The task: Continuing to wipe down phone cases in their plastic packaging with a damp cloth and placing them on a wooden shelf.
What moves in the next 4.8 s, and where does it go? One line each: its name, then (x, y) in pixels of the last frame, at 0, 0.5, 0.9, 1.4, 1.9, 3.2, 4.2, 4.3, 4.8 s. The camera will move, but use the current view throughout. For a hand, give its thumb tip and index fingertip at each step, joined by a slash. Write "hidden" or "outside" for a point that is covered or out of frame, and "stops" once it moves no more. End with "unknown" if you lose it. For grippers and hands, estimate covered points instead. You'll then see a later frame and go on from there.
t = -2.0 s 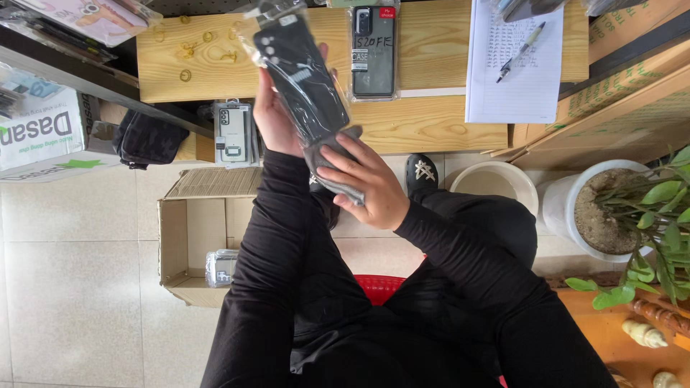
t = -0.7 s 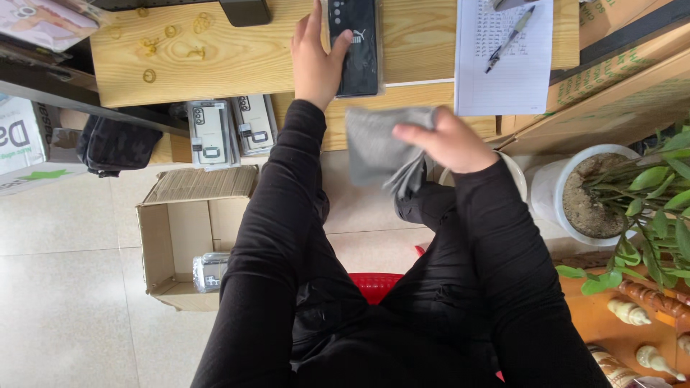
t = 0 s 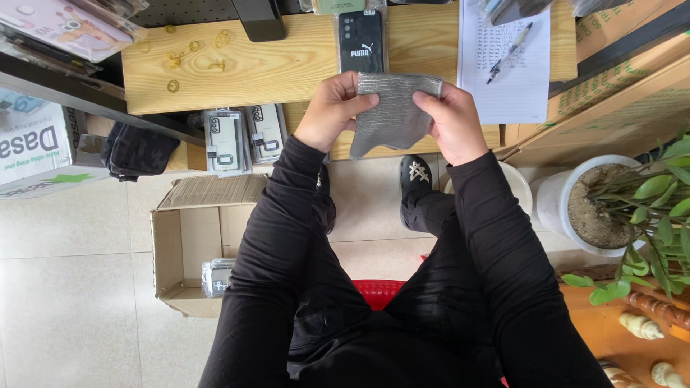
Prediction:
gray cleaning cloth: (395, 110) (365, 102) (372, 112) (421, 81) (390, 107) (439, 85) (436, 120) (428, 138) (409, 159)
black LV-patterned phone case in plastic sleeve: hidden hidden hidden hidden hidden (316, 128) (365, 156) (357, 156) (367, 151)
left hand: (382, 102)/(377, 99) (361, 77)/(361, 77) (348, 82)/(359, 85) (339, 72)/(337, 73) (370, 91)/(361, 95) (340, 144)/(299, 127) (382, 170)/(361, 163) (376, 168)/(350, 156) (380, 197)/(338, 152)
right hand: (412, 98)/(412, 89) (397, 126)/(399, 76) (355, 137)/(387, 89) (450, 105)/(442, 76) (401, 114)/(394, 101) (482, 71)/(455, 62) (460, 103)/(454, 112) (448, 120)/(443, 129) (426, 136)/(425, 138)

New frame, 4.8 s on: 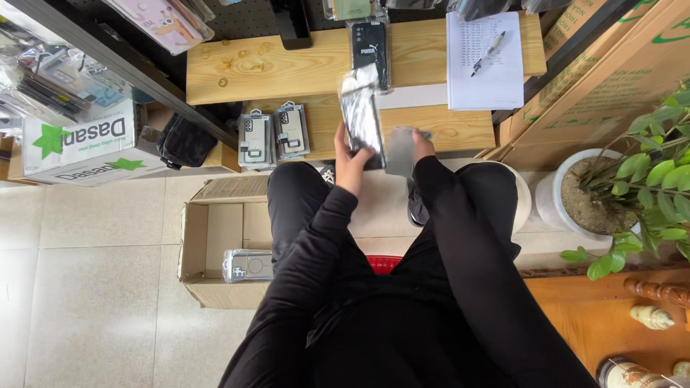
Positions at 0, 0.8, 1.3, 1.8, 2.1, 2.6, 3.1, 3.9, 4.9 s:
gray cleaning cloth: (401, 150) (390, 141) (395, 139) (381, 155) (385, 153) (420, 108) (366, 122) (392, 133) (346, 150)
black LV-patterned phone case in plastic sleeve: (363, 122) (356, 115) (363, 122) (348, 107) (353, 107) (360, 119) (361, 112) (350, 123) (323, 111)
left hand: (373, 157)/(342, 127) (337, 121)/(339, 119) (340, 121)/(343, 124) (325, 115)/(327, 116) (333, 117)/(331, 113) (364, 136)/(355, 103) (337, 123)/(351, 105) (347, 124)/(344, 103) (307, 109)/(304, 91)
right hand: (412, 127)/(414, 135) (380, 139)/(385, 132) (385, 135)/(389, 130) (373, 151)/(378, 144) (376, 148)/(381, 143) (415, 117)/(419, 103) (350, 157)/(342, 129) (409, 132)/(400, 114) (343, 178)/(324, 167)

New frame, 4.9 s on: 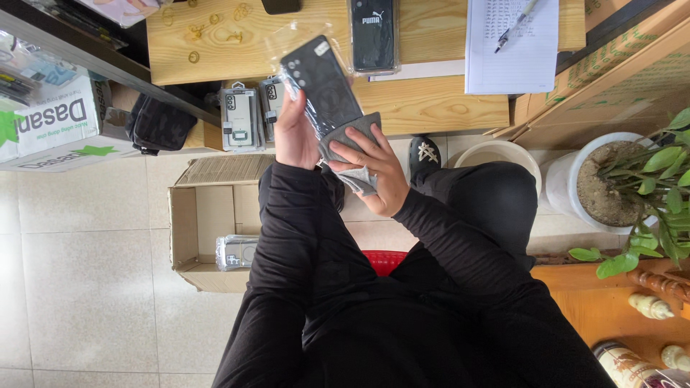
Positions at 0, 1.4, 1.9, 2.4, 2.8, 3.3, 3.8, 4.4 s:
gray cleaning cloth: (354, 151) (399, 139) (382, 149) (441, 102) (425, 117) (425, 116) (404, 117) (444, 97)
black LV-patterned phone case in plastic sleeve: (323, 92) (345, 97) (312, 89) (379, 108) (359, 96) (358, 90) (362, 93) (383, 106)
left hand: (303, 91)/(299, 63) (371, 120)/(366, 108) (342, 109)/(339, 101) (397, 137)/(399, 122) (369, 130)/(367, 117) (376, 121)/(366, 104) (384, 134)/(374, 111) (394, 148)/(383, 108)
right hand: (350, 189)/(327, 171) (399, 143)/(411, 125) (393, 151)/(395, 134) (456, 108)/(445, 87) (433, 109)/(435, 95) (398, 121)/(410, 109) (401, 133)/(395, 101) (461, 108)/(467, 94)

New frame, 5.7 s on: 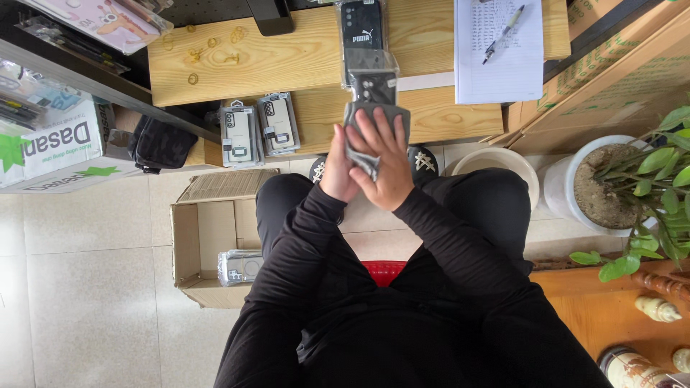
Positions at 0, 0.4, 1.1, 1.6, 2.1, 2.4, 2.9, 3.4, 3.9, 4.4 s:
gray cleaning cloth: (375, 129) (416, 114) (346, 188) (379, 149) (394, 140) (348, 191) (394, 130) (416, 75) (362, 109) (408, 67)
black LV-patterned phone case in plastic sleeve: (373, 99) (400, 164) (333, 118) (366, 144) (358, 133) (316, 113) (376, 147) (353, 89) (359, 70) (389, 135)
left hand: (336, 122)/(379, 114) (403, 177)/(416, 137) (319, 113)/(328, 94) (364, 135)/(359, 102) (355, 118)/(348, 92) (309, 110)/(296, 88) (376, 145)/(366, 111) (347, 87)/(356, 65) (324, 82)/(375, 84) (398, 140)/(403, 99)
right hand: (348, 173)/(346, 131) (419, 122)/(415, 86) (343, 213)/(330, 178) (384, 174)/(371, 133) (420, 147)/(418, 130) (350, 197)/(335, 165) (399, 156)/(385, 115) (435, 99)/(431, 74) (339, 169)/(332, 123) (406, 91)/(399, 51)

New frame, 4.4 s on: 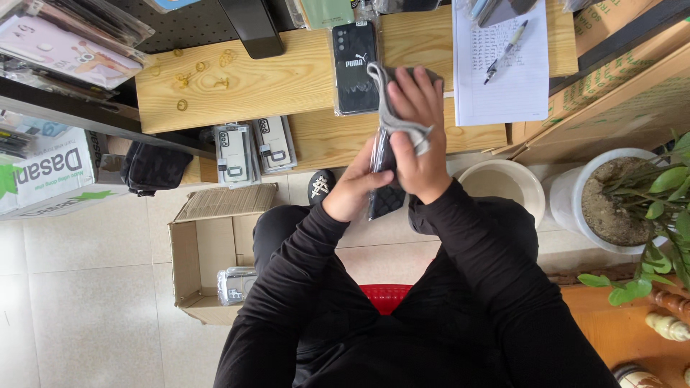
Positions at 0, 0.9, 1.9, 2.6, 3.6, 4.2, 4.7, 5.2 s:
gray cleaning cloth: (401, 108) (367, 128) (359, 136) (368, 130) (350, 144) (398, 122) (363, 126) (362, 132)
black LV-patterned phone case in plastic sleeve: (384, 172) (363, 189) (369, 198) (369, 191) (358, 188) (373, 175) (367, 192) (364, 199)
left hand: (393, 179)/(398, 133) (370, 151)/(376, 135) (364, 166)/(366, 120) (369, 170)/(372, 146) (365, 149)/(363, 106) (376, 170)/(375, 115) (372, 169)/(377, 144) (375, 165)/(378, 146)
right hand: (400, 134)/(391, 90) (354, 181)/(337, 142) (357, 192)/(336, 149) (368, 171)/(346, 145) (359, 178)/(336, 138) (394, 118)/(387, 108) (361, 170)/(341, 144) (360, 175)/(337, 155)

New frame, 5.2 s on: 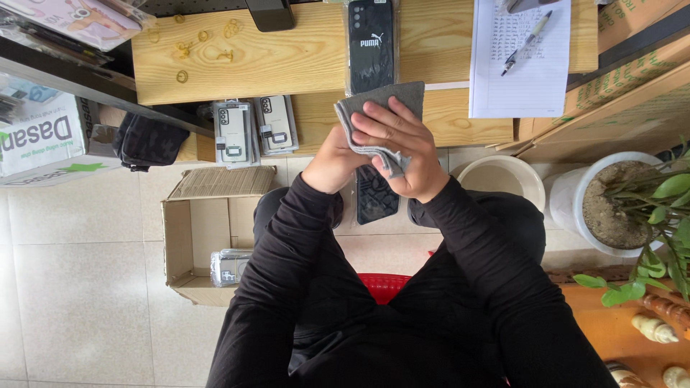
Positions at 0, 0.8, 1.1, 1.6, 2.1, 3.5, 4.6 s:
gray cleaning cloth: (379, 116) (409, 118) (411, 112) (379, 118) (380, 118) (402, 116) (409, 115)
black LV-patterned phone case in plastic sleeve: (375, 188) (363, 164) (360, 157) (371, 179) (377, 188) (381, 178) (374, 164)
left hand: (388, 153)/(394, 133) (366, 148)/(364, 85) (365, 144)/(359, 79) (374, 150)/(374, 108) (384, 161)/(388, 130) (383, 161)/(381, 96) (380, 145)/(375, 91)
right hand: (374, 163)/(351, 140) (413, 123)/(396, 104) (434, 107)/(416, 130) (388, 150)/(364, 119) (378, 169)/(355, 134) (398, 121)/(400, 84) (417, 123)/(394, 103)

